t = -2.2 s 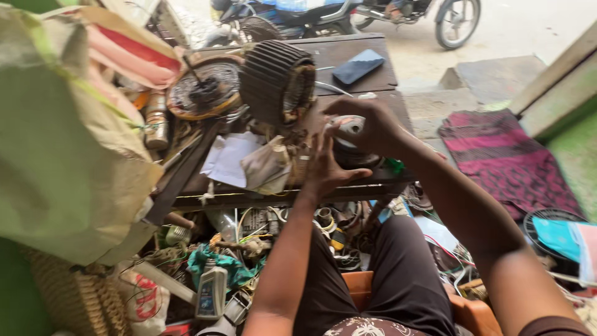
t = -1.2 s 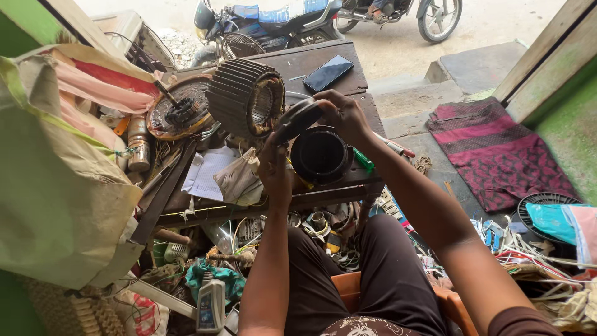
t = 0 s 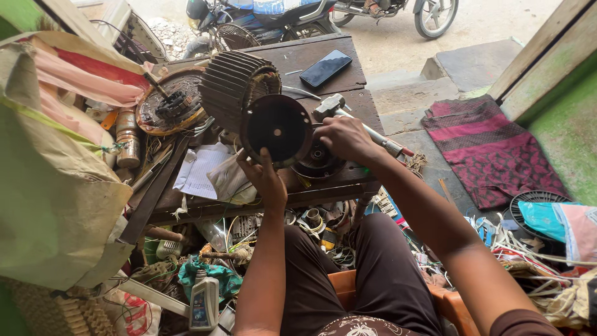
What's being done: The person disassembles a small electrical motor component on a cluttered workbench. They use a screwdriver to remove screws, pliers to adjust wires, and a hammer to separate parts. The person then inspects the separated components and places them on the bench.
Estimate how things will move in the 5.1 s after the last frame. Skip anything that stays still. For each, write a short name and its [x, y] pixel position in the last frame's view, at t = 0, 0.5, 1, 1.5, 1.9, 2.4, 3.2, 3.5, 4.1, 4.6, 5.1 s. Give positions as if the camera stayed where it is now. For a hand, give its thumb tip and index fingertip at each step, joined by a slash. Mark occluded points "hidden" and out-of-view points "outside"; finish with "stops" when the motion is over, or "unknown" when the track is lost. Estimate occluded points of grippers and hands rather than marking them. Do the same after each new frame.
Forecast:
round metal motor end cover with hub: [277, 132] [282, 135] [289, 139] [289, 141] [283, 136] [279, 134] [282, 135] [297, 133] [320, 141] [316, 145] [315, 149]
dark round motor end cover: [319, 157] [319, 157] [319, 157] [319, 157] [319, 157] [319, 157] [319, 157] [319, 157] [319, 157] [316, 168] [316, 172]
left hand: [263, 150]/[250, 143] [263, 150]/[256, 144] [268, 151]/[264, 148] [268, 154]/[265, 152] [261, 151]/[259, 147] [262, 153]/[257, 147] [269, 152]/[261, 147] [283, 155]/[270, 138] [289, 151]/[290, 135] [291, 153]/[289, 137] [282, 147]/[282, 133]
right hand: [322, 140]/[316, 138] [325, 142]/[324, 132] [314, 146]/[301, 141] [312, 149]/[295, 143] [329, 131]/[324, 130] [332, 154]/[315, 157] [327, 141]/[327, 123] [326, 144]/[328, 113] [339, 136]/[344, 126] [346, 142]/[341, 135] [346, 142]/[346, 132]

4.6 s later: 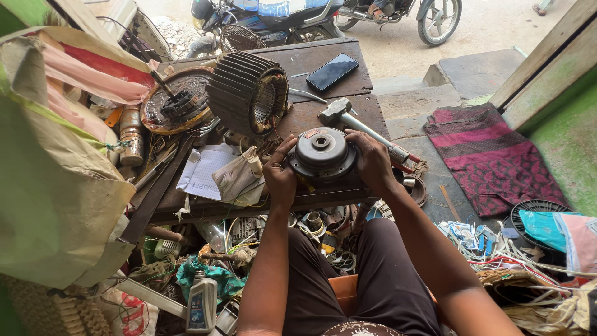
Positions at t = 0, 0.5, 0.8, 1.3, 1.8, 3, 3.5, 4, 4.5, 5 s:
round metal motor end cover with hub: [322, 148] [321, 152] [323, 151] [326, 148] [327, 151] [207, 161] [153, 153] [153, 161] [155, 164] [153, 158]
dark round motor end cover: [323, 172] [323, 175] [326, 176] [329, 174] [329, 176] [232, 175] [169, 170] [175, 165] [177, 167] [171, 164]
left hand: [296, 156]/[294, 139] [287, 149]/[287, 135] [291, 145]/[291, 137] [303, 146]/[294, 135] [299, 152]/[293, 136] [167, 188]/[168, 158] [120, 159]/[107, 156] [143, 147]/[113, 149] [200, 163]/[125, 154] [196, 166]/[136, 146]
right hand: [352, 146]/[346, 139] [352, 146]/[352, 136] [331, 197]/[351, 137] [338, 187]/[355, 127] [332, 190]/[347, 130] [350, 198]/[359, 164] [373, 235]/[376, 217] [363, 240]/[364, 234] [367, 247]/[367, 245] [366, 243]/[366, 241]

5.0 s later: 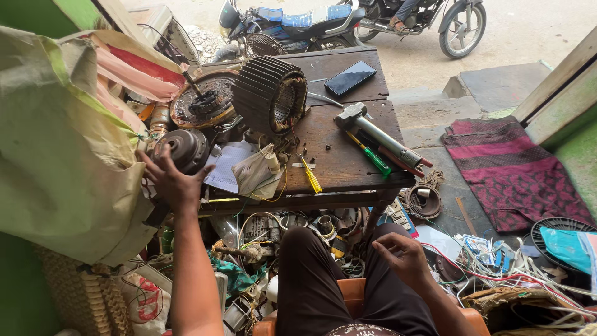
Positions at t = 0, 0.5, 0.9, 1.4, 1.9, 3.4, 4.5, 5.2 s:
round metal motor end cover with hub: [179, 150] [166, 138] [165, 114] [166, 119] stops
dark round motor end cover: [196, 155] [184, 139] [182, 113] [182, 117] stops
black smartphone: [350, 78] [350, 78] [350, 78] [350, 78] [341, 84] [70, 304] hidden hidden
left hand: [217, 160]/[165, 138] [195, 138]/[156, 136] [194, 112]/[150, 105] [196, 144]/[151, 117] [253, 158]/[251, 156] outside/[68, 317] unknown
right hand: [375, 246]/[376, 243] [375, 242]/[376, 241] [369, 241]/[369, 238] [368, 229]/[368, 227] [354, 78]/[334, 60] [253, 328]/[214, 265] unknown

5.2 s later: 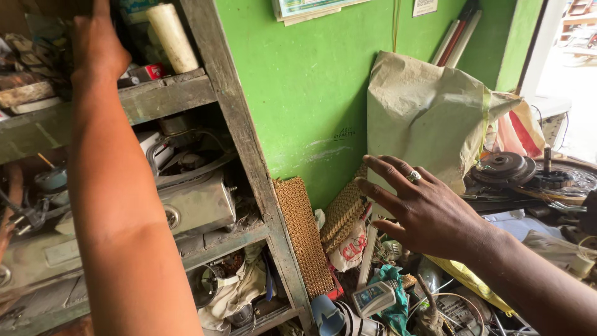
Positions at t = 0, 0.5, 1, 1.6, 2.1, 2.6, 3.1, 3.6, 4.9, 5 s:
white paper sheets: [518, 225] [518, 225] [518, 225] [518, 225] [518, 225] [518, 225] [518, 225] [518, 225] [512, 205] [511, 205]
right hand: [372, 228]/[353, 180] [403, 273]/[389, 232] outside outside outside outside outside outside outside outside

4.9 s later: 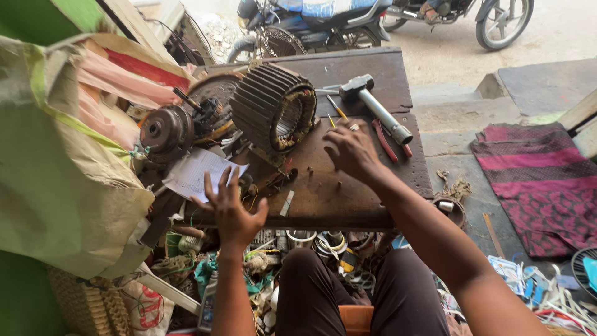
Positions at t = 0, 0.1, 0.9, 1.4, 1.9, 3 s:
small dark screw: [339, 185] [339, 185] [328, 171] [322, 163] hidden hidden
left hand: [263, 200]/[236, 169] [287, 190]/[262, 166] [278, 149]/[251, 128] [297, 106]/[248, 69] [316, 199]/[314, 190] [287, 168]/[286, 164]
right hand: [325, 149]/[325, 141] [333, 152]/[334, 144] [324, 185]/[313, 169] [315, 173]/[305, 158] [323, 174]/[316, 174] [307, 180]/[308, 178]

